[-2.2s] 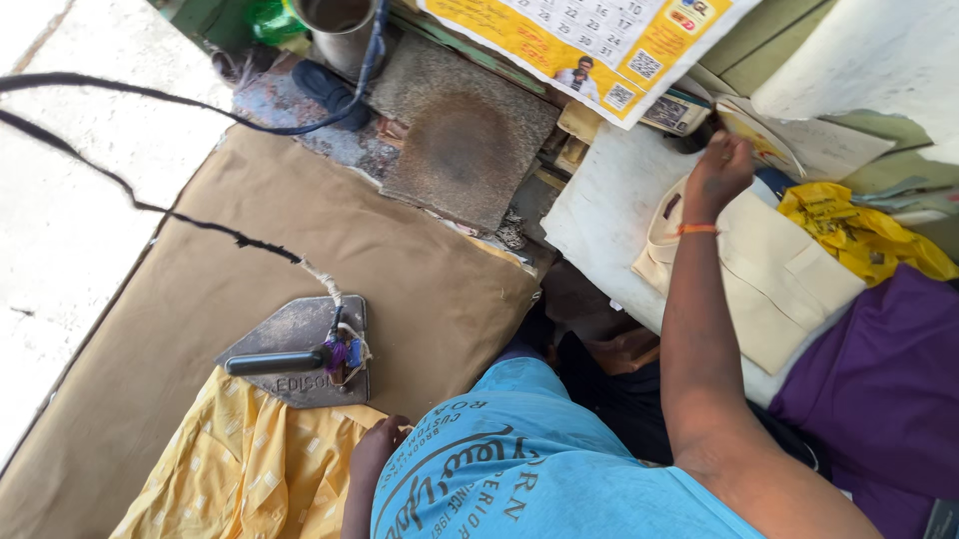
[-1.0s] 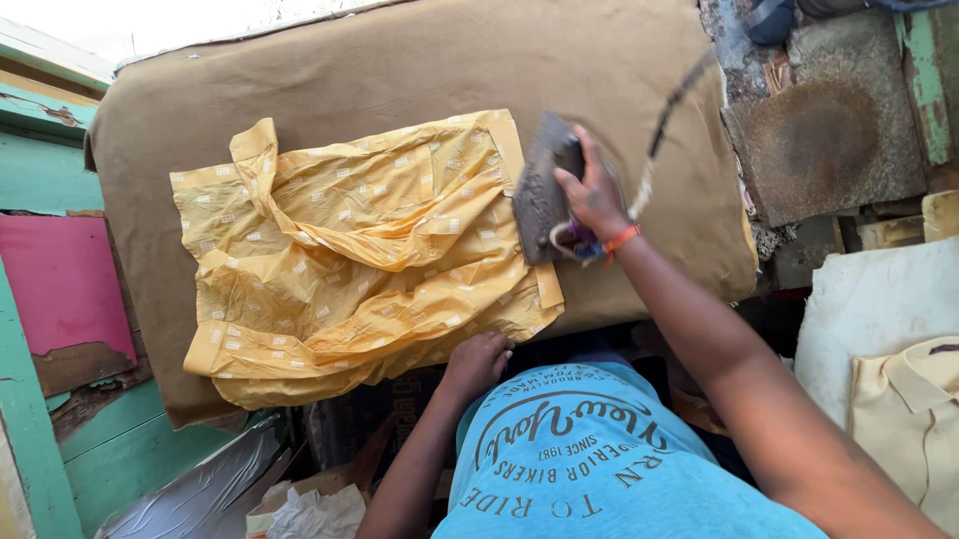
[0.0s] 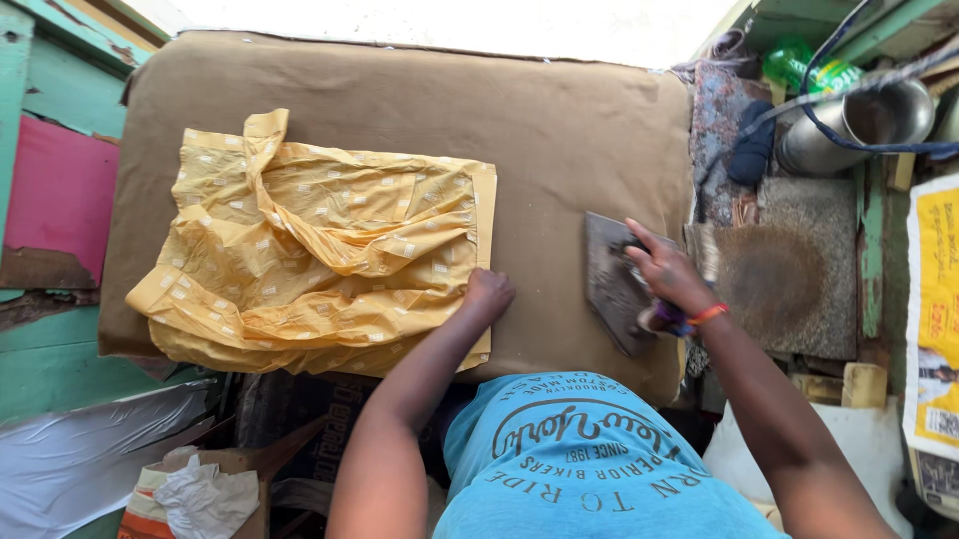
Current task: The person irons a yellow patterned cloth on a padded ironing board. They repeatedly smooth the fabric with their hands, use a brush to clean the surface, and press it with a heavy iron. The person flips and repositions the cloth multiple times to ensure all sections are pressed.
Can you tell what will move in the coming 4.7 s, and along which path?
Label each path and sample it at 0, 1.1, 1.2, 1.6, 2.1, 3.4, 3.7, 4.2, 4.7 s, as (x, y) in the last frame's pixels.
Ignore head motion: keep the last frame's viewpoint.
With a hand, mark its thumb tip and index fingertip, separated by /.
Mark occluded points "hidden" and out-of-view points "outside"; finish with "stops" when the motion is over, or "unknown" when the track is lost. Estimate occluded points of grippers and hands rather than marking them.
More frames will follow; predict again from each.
yellow patterned shirt: (322, 255) (473, 174) (474, 184) (347, 211) (350, 212) (311, 155) (324, 166) (319, 152) (311, 162)
heavy metal iron: (626, 284) (839, 263) stops
left hand: (500, 293)/(499, 297) (488, 330)/(476, 333) (470, 332)/(459, 336) (177, 348)/(188, 337) (171, 313)/(187, 308) (323, 306)/(306, 301) (320, 313)/(295, 281) (588, 234)/(591, 176) (507, 217)/(516, 206)
right hand: (630, 252)/(630, 222) (490, 308)/(473, 290) (485, 285)/(477, 276) (614, 198)/(606, 190) (560, 282)/(566, 284) (679, 268)/(681, 244) (649, 234)/(657, 217) (595, 213)/(606, 209) (569, 219)/(575, 229)

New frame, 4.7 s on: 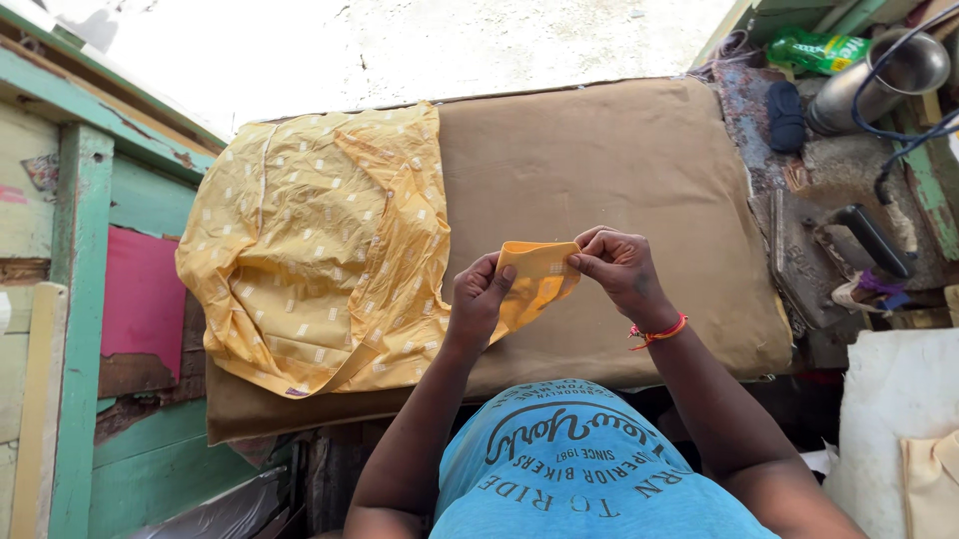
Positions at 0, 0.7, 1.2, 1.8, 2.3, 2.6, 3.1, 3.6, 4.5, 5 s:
yellow patterned shirt: (330, 247) (314, 261) (367, 254) (313, 271) (319, 253) (325, 268) (336, 256) (340, 256) (337, 255) (340, 266)
left hand: (514, 265)/(521, 253) (555, 300)/(557, 293) (376, 299)/(382, 306) (237, 209)/(225, 213) (393, 202)/(380, 207) (459, 314)/(481, 345) (405, 318)/(414, 340) (500, 296)/(506, 288) (494, 333)/(502, 321) (507, 334)/(498, 252)
right hand: (572, 257)/(580, 265) (598, 303)/(584, 289) (797, 246)/(783, 255) (644, 319)/(640, 326) (725, 258)/(733, 277) (730, 258)/(738, 269) (740, 255)/(748, 264) (605, 287)/(604, 272) (614, 319)/(611, 321) (691, 283)/(702, 266)

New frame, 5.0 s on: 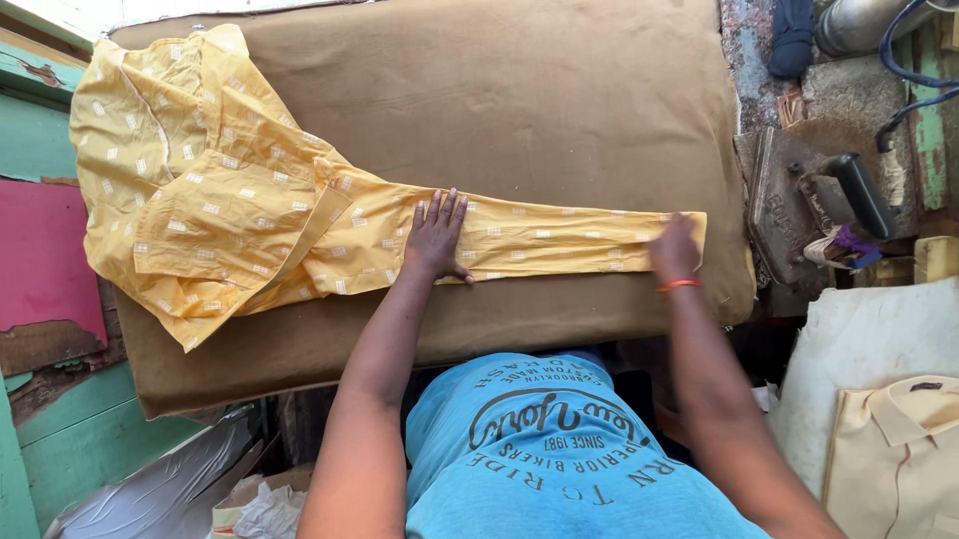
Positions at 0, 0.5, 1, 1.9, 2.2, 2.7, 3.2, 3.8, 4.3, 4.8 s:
yellow patterned shirt: (277, 210) (271, 198) (280, 200) (269, 201) (263, 201) (274, 203) (288, 200) (286, 189) (329, 173) (338, 188)
dark blue cloth brush pad: (791, 37) (791, 37) (791, 37) (791, 37) (791, 37) (791, 37) (791, 37) (791, 37) (791, 37) (834, 6)
left hand: (470, 286)/(462, 196) (471, 279)/(459, 188) (483, 288)/(466, 194) (441, 187)/(430, 182) (464, 238)/(464, 213) (495, 276)/(487, 194) (499, 284)/(498, 193) (507, 234)/(492, 185) (556, 226)/(539, 180) (579, 237)/(560, 186)
right hand: (663, 232)/(676, 214) (689, 196)/(688, 214) (713, 215)/(720, 227) (503, 288)/(520, 213) (504, 279)/(519, 211) (697, 237)/(706, 219) (715, 216)/(721, 224) (704, 213)/(720, 198) (678, 169)/(694, 124) (806, 1)/outside

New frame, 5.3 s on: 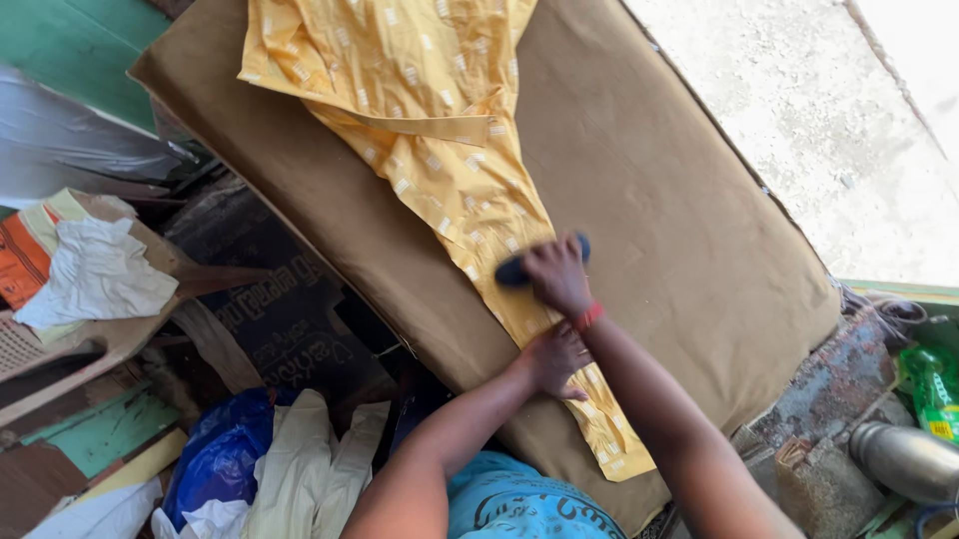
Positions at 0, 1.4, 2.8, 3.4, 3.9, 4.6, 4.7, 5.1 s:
yellow patterned shirt: (427, 112) (452, 170) (459, 176) (421, 129) (406, 75) (361, 46) (366, 40) (368, 27)
heavy metal iron: (734, 517) (734, 517) (734, 517) (723, 516) (586, 408) (505, 308) (507, 302) (516, 261)
dark blue cloth brush pad: (539, 260) (604, 388) (863, 391) (775, 360) stops
left hand: (582, 396)/(592, 347) (557, 308)/(579, 278) (593, 379)/(607, 337) (515, 325)/(525, 308) (492, 269)/(513, 248) (477, 147)/(482, 148) (483, 158)/(486, 147) (496, 156)/(496, 148)
right hand: (533, 269)/(525, 260) (604, 416)/(585, 392) (847, 405)/(875, 391) (747, 506)/(753, 517) (599, 391)/(603, 404) (493, 280)/(516, 284) (494, 273)/(517, 280) (505, 230)/(529, 242)

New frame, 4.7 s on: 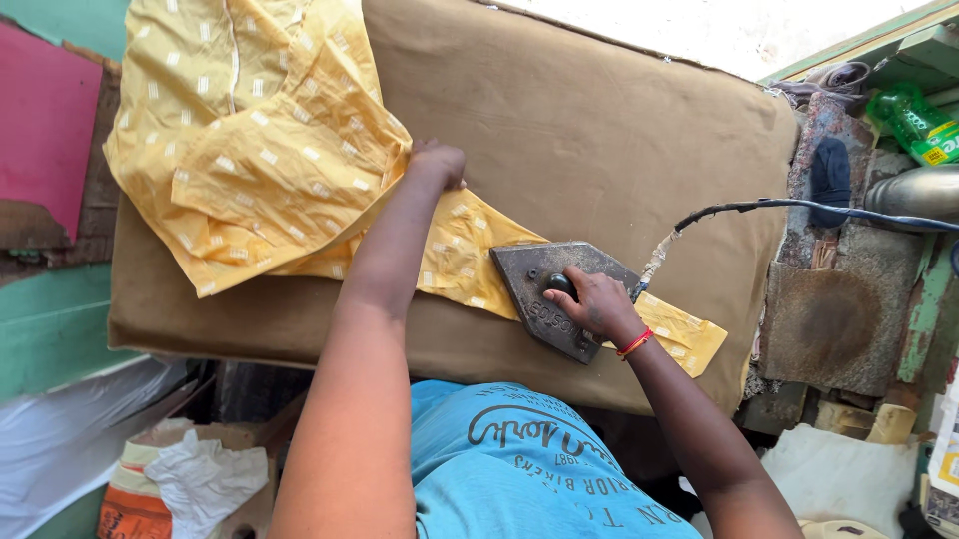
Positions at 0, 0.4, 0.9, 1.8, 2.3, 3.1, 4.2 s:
yellow patterned shirt: (292, 165) (287, 155) (292, 163) (340, 178) (313, 169) (317, 172) (353, 176)
heavy metal iron: (566, 296) (548, 245) (541, 233) (544, 278) (517, 281) (512, 281) (489, 265)
left hand: (459, 187)/(453, 174) (469, 179)/(464, 171) (477, 173)/(473, 165) (416, 261)/(429, 271) (394, 255)/(397, 258) (398, 254)/(399, 262) (401, 245)/(395, 248)
right hand: (547, 293)/(568, 281) (531, 252)/(556, 243) (525, 235)/(536, 196) (527, 279)/(533, 239) (501, 281)/(508, 244) (498, 287)/(504, 249) (476, 275)/(469, 240)

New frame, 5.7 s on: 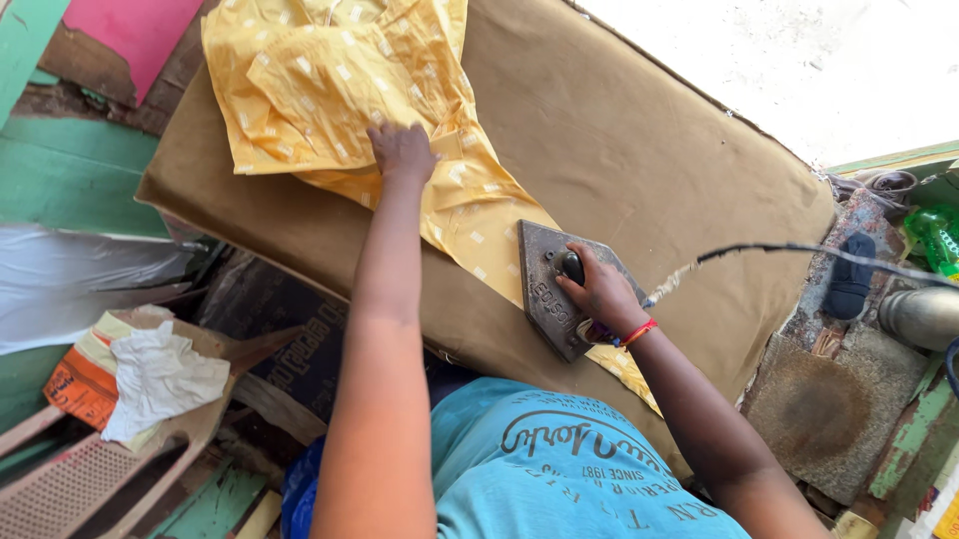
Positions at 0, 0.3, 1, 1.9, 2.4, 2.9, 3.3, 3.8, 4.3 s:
yellow patterned shirt: (375, 112) (360, 97) (372, 126) (401, 135) (405, 135) (404, 112) (392, 110) (387, 112) (422, 115)
heavy metal iron: (572, 284) (555, 263) (547, 233) (589, 249) (603, 289) (603, 289) (603, 289) (605, 293) (649, 312)
left hand: (437, 155)/(415, 135) (436, 122)/(426, 126) (453, 246)/(445, 268) (586, 387)/(588, 359) (593, 411)/(609, 380) (567, 419)/(598, 381) (584, 392)/(585, 379) (588, 290)/(600, 272) (643, 312)/(646, 297)
right hand: (559, 280)/(570, 243) (538, 258)/(546, 225) (531, 236)/(533, 200) (605, 259)/(595, 246) (677, 399)/(674, 383) (646, 406)/(675, 378) (641, 412)/(672, 380) (633, 413)/(675, 375) (642, 408)/(681, 367)

